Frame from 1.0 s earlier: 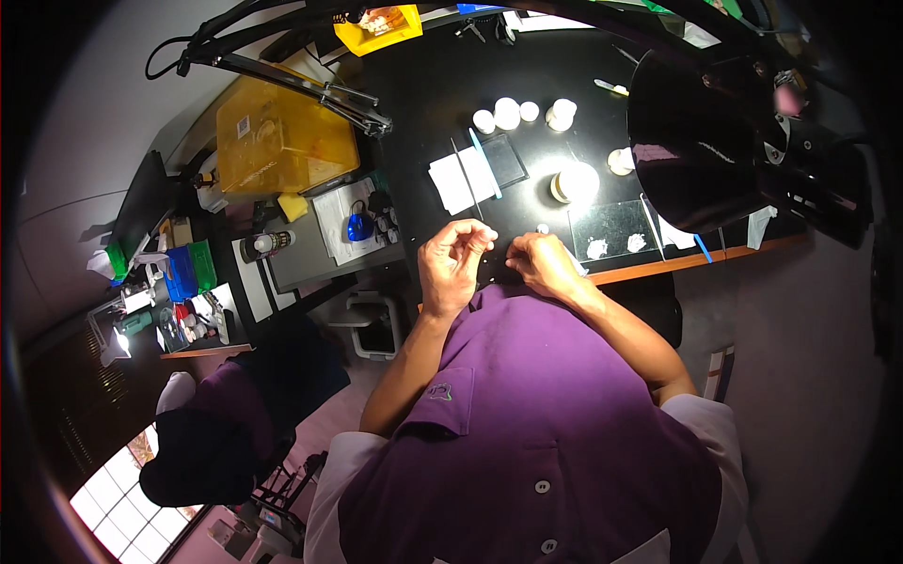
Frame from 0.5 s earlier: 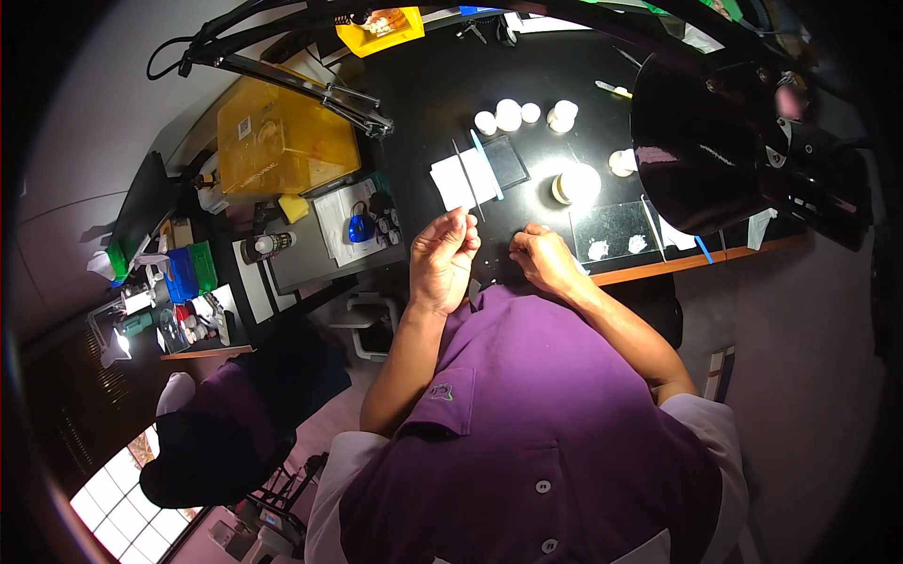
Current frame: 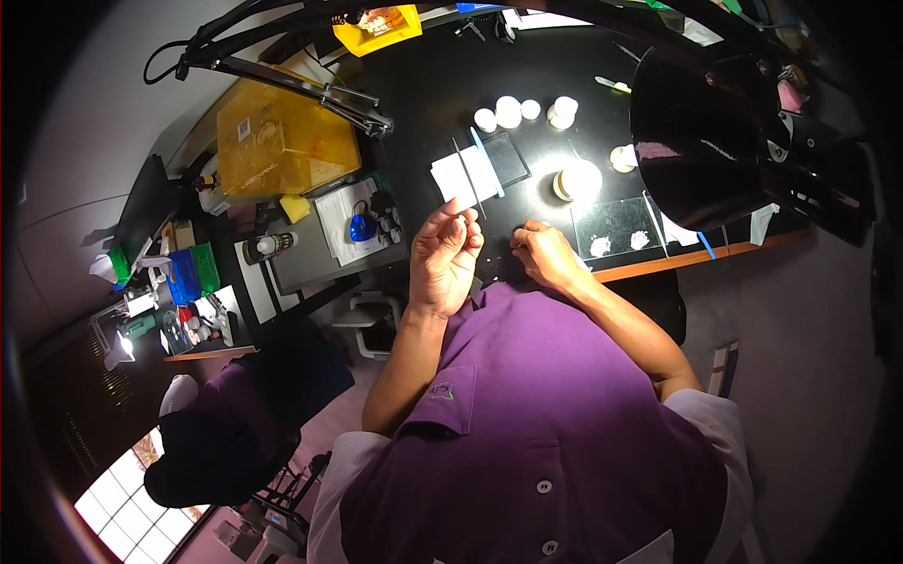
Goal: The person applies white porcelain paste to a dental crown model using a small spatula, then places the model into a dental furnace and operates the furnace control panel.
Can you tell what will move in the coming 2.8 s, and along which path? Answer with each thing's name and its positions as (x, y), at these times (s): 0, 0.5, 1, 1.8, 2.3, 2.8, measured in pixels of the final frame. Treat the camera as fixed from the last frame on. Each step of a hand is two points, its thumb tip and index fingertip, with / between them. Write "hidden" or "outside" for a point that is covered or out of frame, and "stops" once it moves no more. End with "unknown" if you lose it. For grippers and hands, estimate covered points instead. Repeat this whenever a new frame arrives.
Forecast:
small white dental crown: (466, 216) (469, 220) (478, 228) (455, 228) (452, 230) (491, 233)
left hand: (455, 227)/(455, 202) (460, 233)/(454, 202) (483, 237)/(464, 213) (460, 234)/(443, 216) (463, 239)/(446, 222) (488, 237)/(480, 212)
right hand: (523, 251)/(520, 247) (523, 249)/(519, 245) (523, 247)/(517, 238) (525, 222)/(516, 193) (511, 167)/(501, 137) (501, 229)/(499, 234)

